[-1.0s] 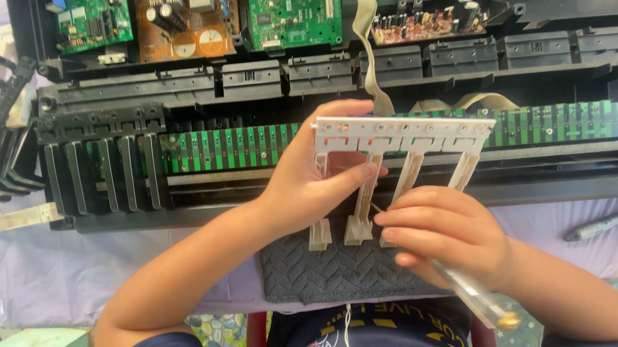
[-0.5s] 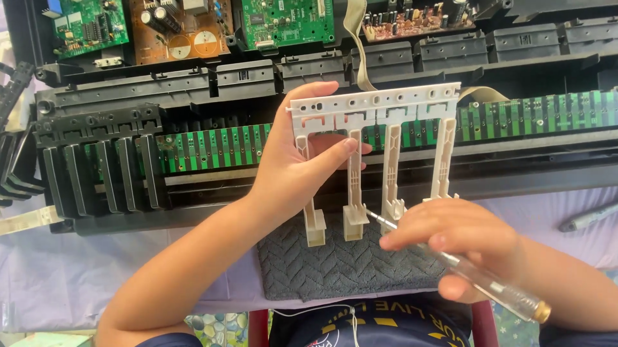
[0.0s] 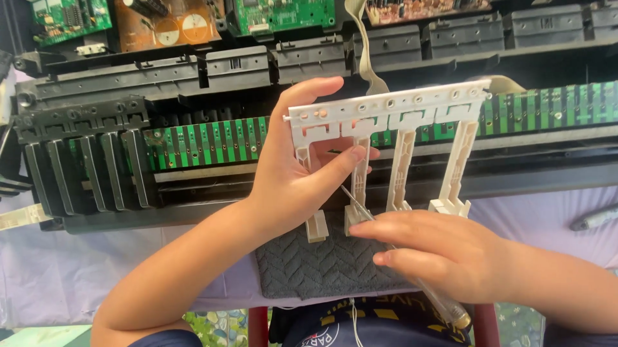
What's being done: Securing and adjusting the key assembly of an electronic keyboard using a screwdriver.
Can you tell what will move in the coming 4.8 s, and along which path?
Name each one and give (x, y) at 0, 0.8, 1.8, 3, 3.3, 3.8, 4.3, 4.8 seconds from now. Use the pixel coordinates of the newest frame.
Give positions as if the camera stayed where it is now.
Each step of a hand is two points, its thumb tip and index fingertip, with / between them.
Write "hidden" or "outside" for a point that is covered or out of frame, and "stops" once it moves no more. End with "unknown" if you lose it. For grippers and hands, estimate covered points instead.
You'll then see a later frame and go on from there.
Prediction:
white plastic four-key assembly: (383, 154) (374, 159) (376, 153) (371, 159) (371, 160) (365, 160) stops
clear-handled screwdriver with brass cap: (408, 262) (418, 284) (420, 297) (384, 285) (379, 284) (369, 286) stops
left hand: (361, 153)/(338, 91) (357, 140)/(334, 77) (355, 138)/(329, 75) (357, 148)/(338, 85) (356, 148)/(337, 86) (353, 146)/(331, 84) stops
right hand: (393, 264)/(380, 248) (396, 295)/(385, 268) (416, 323)/(399, 287) (368, 315)/(380, 293) (361, 318)/(382, 295) (352, 325)/(357, 298) (348, 314)/(368, 292) (345, 320)/(365, 299)

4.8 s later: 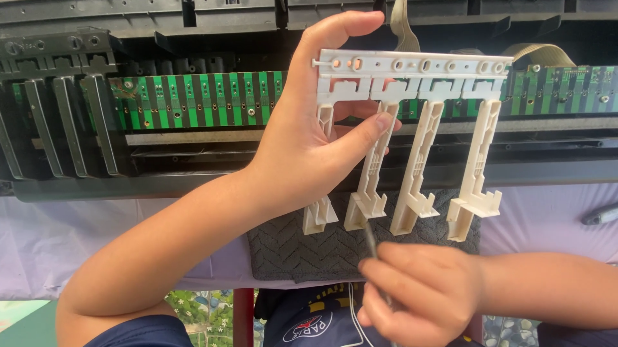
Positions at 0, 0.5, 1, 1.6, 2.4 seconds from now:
white plastic four-key assembly: (402, 136) (401, 136) (405, 137) (426, 144) (420, 117)
clear-handled screwdriver with brass cap: (382, 280) (378, 283) (394, 282) (539, 311) outside
left hand: (389, 117)/(373, 26) (387, 114)/(373, 25) (390, 116)/(374, 26) (405, 127)/(397, 32) (389, 85)/(373, 20)
right hand: (357, 317)/(379, 294) (359, 325)/(380, 299) (365, 311)/(390, 288) outside/(532, 323) outside/(540, 113)

